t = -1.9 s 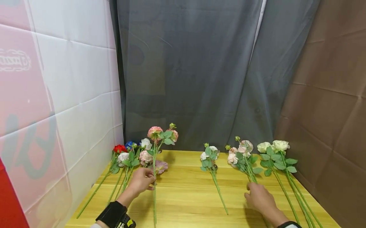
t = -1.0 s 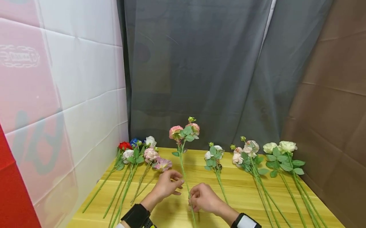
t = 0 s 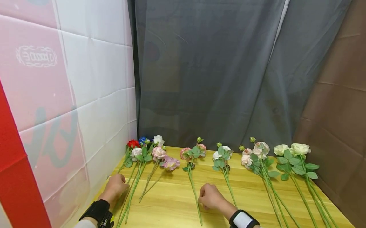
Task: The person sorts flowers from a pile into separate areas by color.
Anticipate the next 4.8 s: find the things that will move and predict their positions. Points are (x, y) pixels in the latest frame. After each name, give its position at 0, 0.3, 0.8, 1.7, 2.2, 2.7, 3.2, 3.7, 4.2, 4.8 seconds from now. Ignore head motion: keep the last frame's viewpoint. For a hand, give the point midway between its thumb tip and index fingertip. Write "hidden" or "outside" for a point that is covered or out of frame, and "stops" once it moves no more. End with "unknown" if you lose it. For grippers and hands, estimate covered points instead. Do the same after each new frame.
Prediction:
white rose spray with bud: (138, 160) (138, 160) (137, 160) (152, 143) (191, 147) (214, 150) (223, 157) stops
pale pink flower spray: (157, 162) (157, 162) (157, 162) (157, 162) (157, 162) (157, 162) (157, 162) (157, 162) (157, 160) (174, 134)
left hand: (129, 184) (138, 182) (137, 184) (158, 167) (198, 172) (180, 176) (146, 181) (148, 188) (147, 184) (179, 171)
right hand: (204, 201) (204, 201) (207, 202) (198, 191) (193, 192) (221, 189) (233, 189) (229, 186) (234, 186) (199, 185)

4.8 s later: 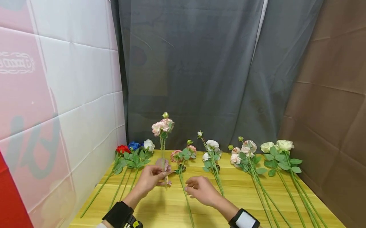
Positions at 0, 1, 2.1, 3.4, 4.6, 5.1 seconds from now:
pale pink flower spray: (163, 137) (187, 151) (183, 154) stops
mauve flower: (163, 170) (163, 170) hidden (182, 141) (181, 144) (181, 144)
single white rose: (141, 161) (141, 161) (141, 161) (141, 161) (141, 161) (151, 143)
left hand: (170, 174) (148, 194) unknown
right hand: (190, 187) (206, 188) (195, 186) (193, 177) (195, 172) (189, 188)

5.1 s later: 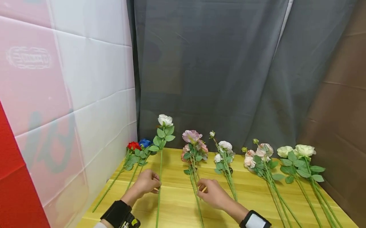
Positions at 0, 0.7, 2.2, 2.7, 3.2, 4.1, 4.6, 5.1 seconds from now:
single white rose: (162, 142) (206, 141) (229, 156) stops
dark blue rose with thin stem: (145, 156) (145, 156) (145, 156) (145, 156) (149, 158) (168, 136) (162, 159) (159, 160)
left hand: (164, 185) (210, 189) (141, 190) unknown
right hand: (199, 191) (208, 207) (255, 206) (250, 202) (250, 193) (187, 205) (191, 215) (194, 215)

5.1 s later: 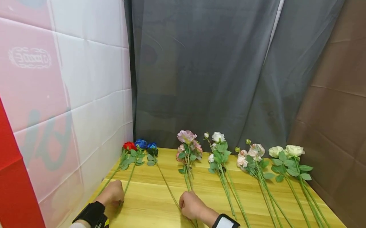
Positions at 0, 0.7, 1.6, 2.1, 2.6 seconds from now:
blue rose with green stem: (136, 158) (154, 133) (166, 144) (161, 160) (161, 160)
left hand: (126, 198) (157, 186) (135, 187) unknown
right hand: (187, 212) (174, 196) (173, 198) (169, 207) (173, 201)

